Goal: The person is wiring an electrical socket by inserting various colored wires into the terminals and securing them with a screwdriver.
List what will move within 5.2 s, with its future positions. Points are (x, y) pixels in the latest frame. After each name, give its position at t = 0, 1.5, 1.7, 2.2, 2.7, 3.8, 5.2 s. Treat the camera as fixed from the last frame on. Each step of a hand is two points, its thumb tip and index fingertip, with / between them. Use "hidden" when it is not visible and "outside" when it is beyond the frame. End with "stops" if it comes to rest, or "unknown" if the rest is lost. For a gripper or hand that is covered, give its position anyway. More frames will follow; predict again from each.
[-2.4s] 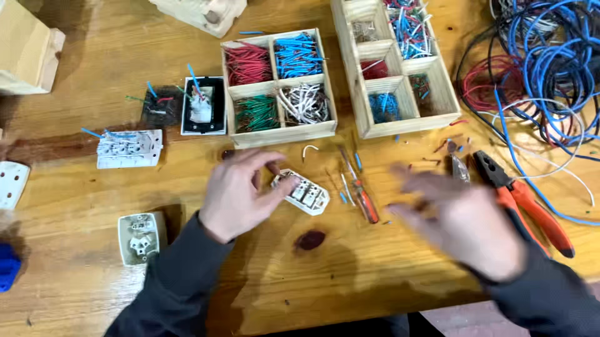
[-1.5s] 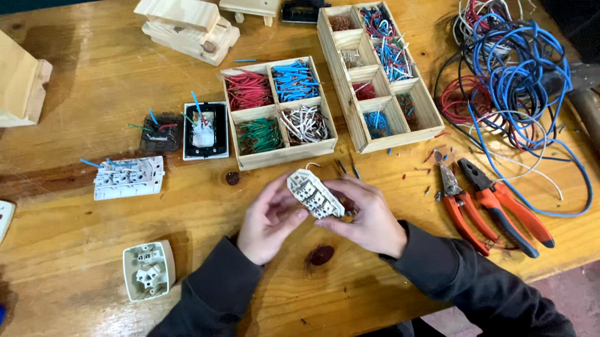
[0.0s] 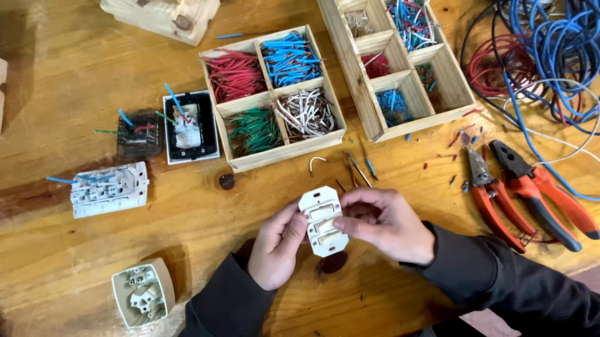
white triple switch module: (323, 222) (321, 224) (322, 223) (324, 208) (291, 208) (286, 200) (298, 214)
white wire with long stripped copper end: (354, 181) (354, 181) (354, 181) (354, 181) (354, 181) (348, 185) (325, 237)
left hand: (303, 217)/(319, 196) (314, 228)/(321, 205) (315, 230)/(318, 200) (321, 229)/(295, 182) (278, 208)/(290, 180) (286, 207)/(284, 178) (317, 231)/(306, 193)
right hand: (337, 227)/(333, 214) (339, 222)/(333, 214) (339, 221)/(334, 210) (342, 212)/(339, 200) (360, 195)/(358, 184) (363, 200)/(364, 195) (329, 244)/(319, 236)

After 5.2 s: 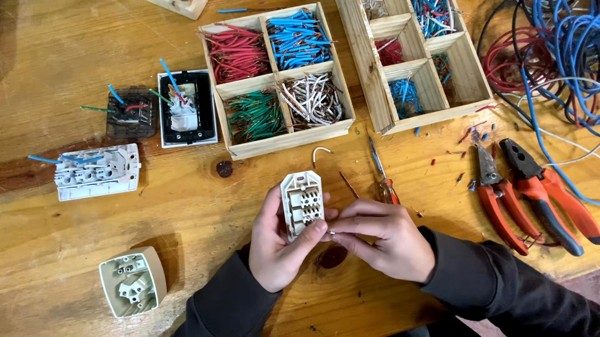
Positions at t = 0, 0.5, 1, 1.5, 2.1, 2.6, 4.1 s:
white triple switch module: (303, 206) (301, 209) (297, 206) (296, 211) (279, 193) (283, 195) (300, 204)
left hand: (323, 225)/(312, 184) (314, 217)/(308, 186) (314, 221)/(304, 186) (311, 220)/(305, 189) (281, 199)/(274, 172) (289, 204)/(278, 174) (313, 226)/(292, 184)

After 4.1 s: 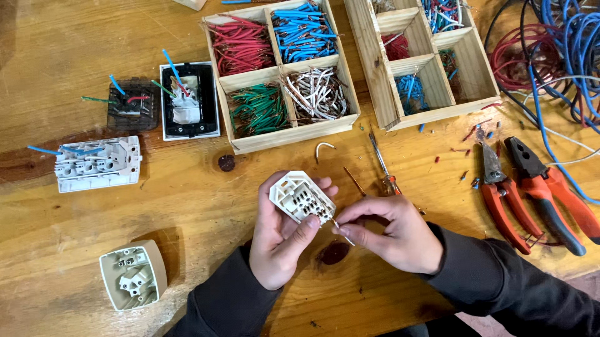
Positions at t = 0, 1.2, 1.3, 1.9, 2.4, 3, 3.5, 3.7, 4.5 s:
white triple switch module: (303, 199) (311, 202) (313, 203) (304, 197) (307, 198) (310, 200) (309, 199) (311, 202) (277, 197)
white wire with long stripped copper end: (337, 225) (343, 228) (343, 227) (335, 214) (336, 215) (337, 216) (338, 218) (339, 220) (298, 227)
left hand: (316, 222)/(295, 179) (327, 228)/(313, 185) (329, 229)/(316, 186) (318, 219)/(300, 179) (321, 221)/(306, 184) (326, 223)/(311, 186) (322, 219)/(306, 184) (323, 223)/(310, 190) (261, 195)/(276, 167)
right hand: (341, 232)/(335, 225) (343, 228)/(345, 218) (342, 228)/(347, 218) (338, 234)/(343, 222) (342, 228)/(343, 225) (339, 225)/(342, 222) (343, 229)/(348, 224) (342, 229)/(345, 227) (381, 207)/(406, 164)

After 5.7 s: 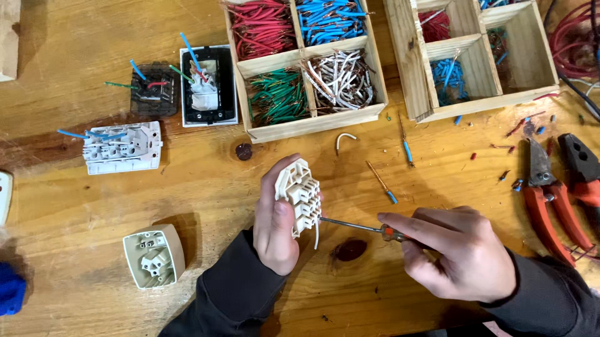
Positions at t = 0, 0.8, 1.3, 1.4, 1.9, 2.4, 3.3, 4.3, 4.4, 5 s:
white triple switch module: (299, 197) (304, 191) (307, 191) (305, 190) (309, 189) (303, 189) (285, 181) (284, 184) (285, 185) (277, 188)
white wire with long stripped copper end: (317, 227) (316, 220) (314, 223) (314, 224) (318, 224) (317, 222) (299, 216) (296, 220) stops
orange-handled screwdriver: (382, 231) (379, 223) (378, 225) (378, 226) (381, 226) (381, 225) (353, 217) (352, 216) (355, 215) (353, 220)
left hand: (283, 205)/(295, 160) (296, 202)/(298, 157) (297, 197)/(301, 158) (295, 195)/(301, 158) (299, 193)/(306, 157) (291, 189)/(304, 151) (268, 180)/(284, 147) (267, 188)/(282, 152) (267, 188)/(284, 150) (260, 193)/(276, 154)
right hand: (410, 240)/(383, 219) (387, 234)/(389, 222) (371, 244)/(386, 214) (365, 243)/(393, 222) (372, 240)/(384, 226) (395, 229)/(384, 224) (340, 223)/(359, 212) (347, 226)/(368, 220) (348, 228)/(359, 205) (350, 233)/(351, 208)

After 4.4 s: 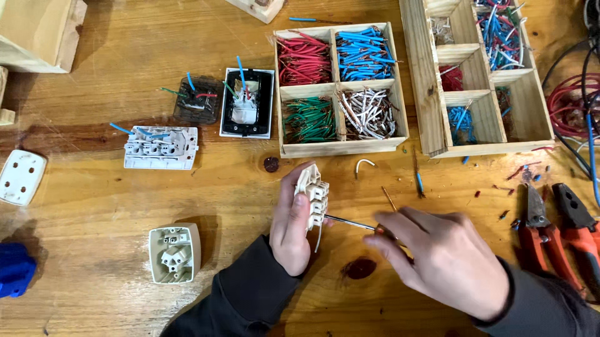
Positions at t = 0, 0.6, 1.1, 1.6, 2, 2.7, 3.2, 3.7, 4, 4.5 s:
white triple switch module: (312, 197) (305, 199) (306, 202) (305, 198) (311, 202) (320, 207) (311, 200) stops
orange-handled screwdriver: (377, 229) (373, 234) (371, 232) (396, 229) (386, 230) (388, 229) (379, 224) (379, 222) (381, 226) (382, 229)
left hand: (300, 197)/(313, 166) (293, 201)/(305, 169) (294, 206)/(305, 169) (287, 190)/(306, 169) (294, 192)/(315, 174) (307, 204)/(322, 175) (299, 197)/(310, 169) (299, 196)/(309, 171) (297, 195)/(309, 173) (298, 196)/(313, 177)
right hand: (368, 242)/(379, 222) (368, 248)/(369, 225) (366, 240)/(372, 231) (394, 243)/(397, 224) (387, 244)/(387, 230) (384, 245)/(387, 221) (377, 232)/(384, 223) (377, 232)/(384, 216) (388, 232)/(388, 224) (391, 238)/(389, 228)

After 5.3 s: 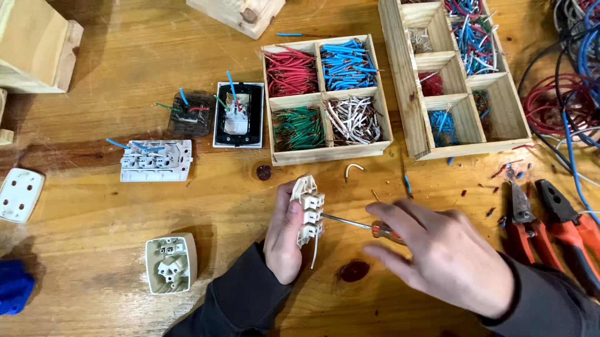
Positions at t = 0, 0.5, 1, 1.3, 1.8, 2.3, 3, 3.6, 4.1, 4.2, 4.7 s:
left hand: (294, 203)/(311, 187) (293, 204)/(307, 186) (292, 203)/(308, 180) (292, 202)/(307, 176) (290, 202)/(312, 173) (292, 202)/(313, 174) (301, 208)/(318, 177) (301, 208)/(321, 178) (298, 206)/(317, 176) (301, 210)/(321, 180) (296, 205)/(314, 178)
right hand: (366, 249)/(374, 210) (370, 242)/(374, 222) (377, 235)/(384, 226) (371, 235)/(381, 227) (375, 237)/(385, 219) (378, 232)/(381, 217) (373, 239)/(388, 208) (385, 229)/(386, 222) (383, 230)/(386, 225) (375, 236)/(389, 220) (376, 232)/(385, 222)

